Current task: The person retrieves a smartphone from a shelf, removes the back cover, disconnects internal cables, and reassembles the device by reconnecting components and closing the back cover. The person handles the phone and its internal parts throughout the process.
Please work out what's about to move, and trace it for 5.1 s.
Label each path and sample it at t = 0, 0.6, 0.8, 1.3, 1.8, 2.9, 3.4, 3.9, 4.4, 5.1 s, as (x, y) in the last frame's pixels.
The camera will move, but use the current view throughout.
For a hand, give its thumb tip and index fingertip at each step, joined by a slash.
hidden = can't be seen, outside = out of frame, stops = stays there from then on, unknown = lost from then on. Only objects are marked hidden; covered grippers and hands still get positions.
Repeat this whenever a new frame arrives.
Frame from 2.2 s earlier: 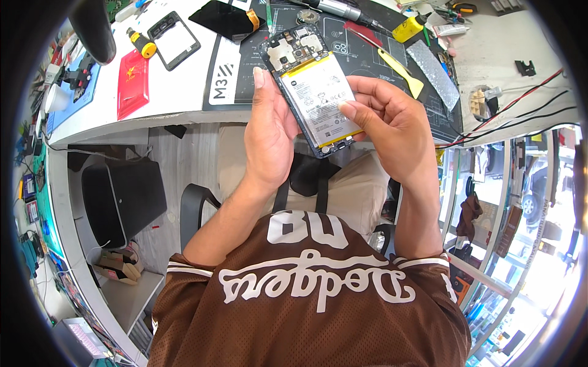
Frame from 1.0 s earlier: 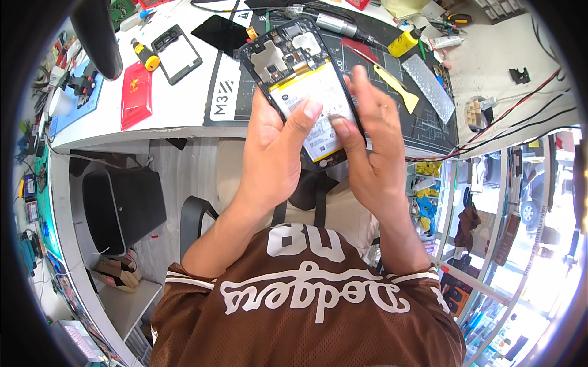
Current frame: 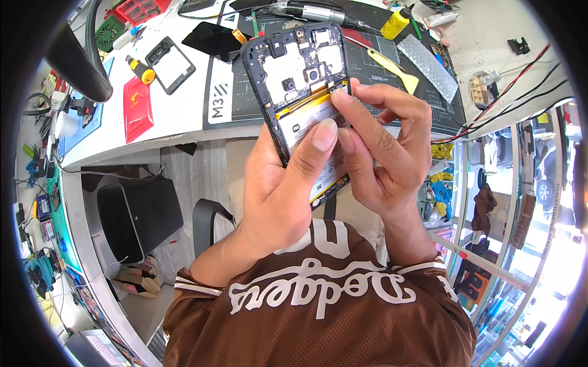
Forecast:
black smartphone with exposed battery: (304, 108) (312, 110) (316, 109) (321, 109) (320, 110) (336, 134) (346, 137) (339, 133) (353, 96) (315, 143)
left hand: (322, 130)/(331, 90) (336, 145)/(340, 95) (338, 141)/(339, 97) (334, 146)/(333, 100) (332, 145)/(328, 104) (348, 160)/(362, 117) (353, 174)/(356, 122) (343, 162)/(349, 122) (344, 122)/(319, 67) (312, 148)/(311, 116)
right hand: (344, 131)/(340, 98) (350, 129)/(349, 93) (353, 125)/(351, 94) (356, 123)/(349, 96) (356, 126)/(343, 98) (404, 127)/(395, 87) (384, 137)/(404, 123) (374, 133)/(392, 104) (355, 127)/(364, 104) (346, 156)/(337, 137)

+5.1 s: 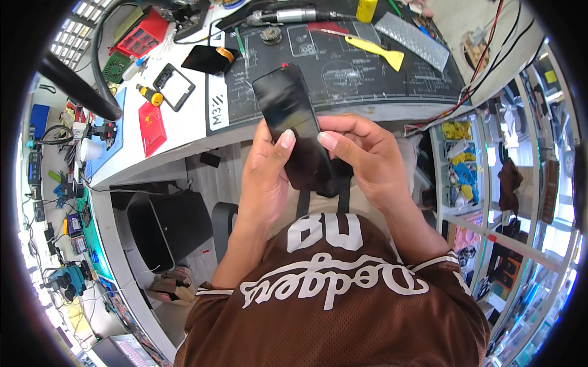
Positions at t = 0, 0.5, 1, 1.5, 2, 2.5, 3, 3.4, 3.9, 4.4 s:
black smartphone with exposed battery: (296, 130) (296, 148) (301, 145) (303, 142) (311, 132) stops
left hand: (290, 134)/(292, 108) (315, 168)/(276, 117) (326, 172)/(276, 109) (329, 171)/(281, 102) (335, 159)/(287, 98) (339, 153)/(288, 94) (336, 156)/(289, 96) (337, 158)/(289, 96) (340, 160)/(289, 94) (343, 164)/(291, 92)
right hand: (326, 138)/(317, 122) (322, 155)/(310, 146) (331, 155)/(322, 146) (335, 152)/(326, 147) (341, 142)/(336, 141) (345, 138)/(340, 137) (343, 141)/(340, 140) (345, 141)/(342, 140) stops

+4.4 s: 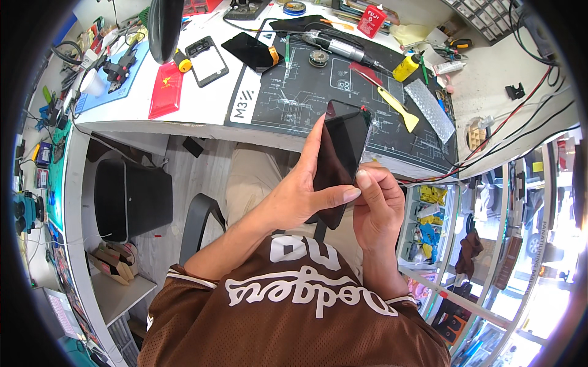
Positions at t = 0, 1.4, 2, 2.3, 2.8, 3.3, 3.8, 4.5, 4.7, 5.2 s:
black smartphone with exposed battery: (339, 161) (340, 165) (343, 158) (338, 186) (325, 204) (324, 195) (327, 196) (314, 163) (316, 164) (323, 160)
left hand: (357, 197)/(325, 119) (360, 196)/(325, 121) (362, 190)/(326, 114) (337, 195)/(336, 153) (338, 196)/(343, 182) (339, 189)/(345, 185) (340, 195)/(345, 193) (288, 109)/(346, 117) (286, 107)/(347, 114) (273, 95)/(358, 109)
right hand: (364, 180)/(361, 176) (366, 183)/(363, 180) (365, 177)/(361, 163) (355, 204)/(351, 191) (342, 214)/(335, 205) (367, 180)/(364, 163) (357, 183)/(357, 165) (338, 228)/(349, 183) (337, 219)/(333, 201) (343, 211)/(333, 204)

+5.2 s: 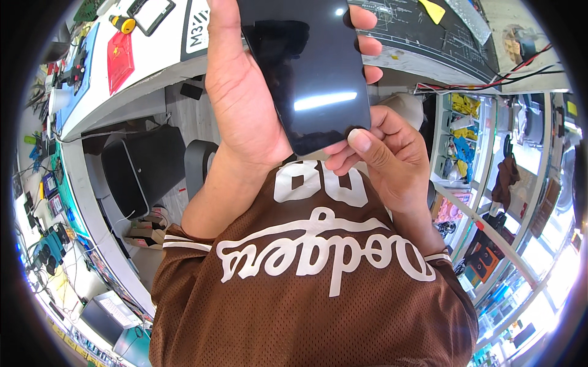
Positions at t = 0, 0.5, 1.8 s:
black smartphone with exposed battery: (308, 62) (307, 68) (349, 56)
left hand: (198, 1)/outside (324, 44)/(342, 19) (331, 53)/(349, 50)
right hand: (356, 134)/(342, 123) (354, 135)/(341, 137) (358, 107)/(364, 95)

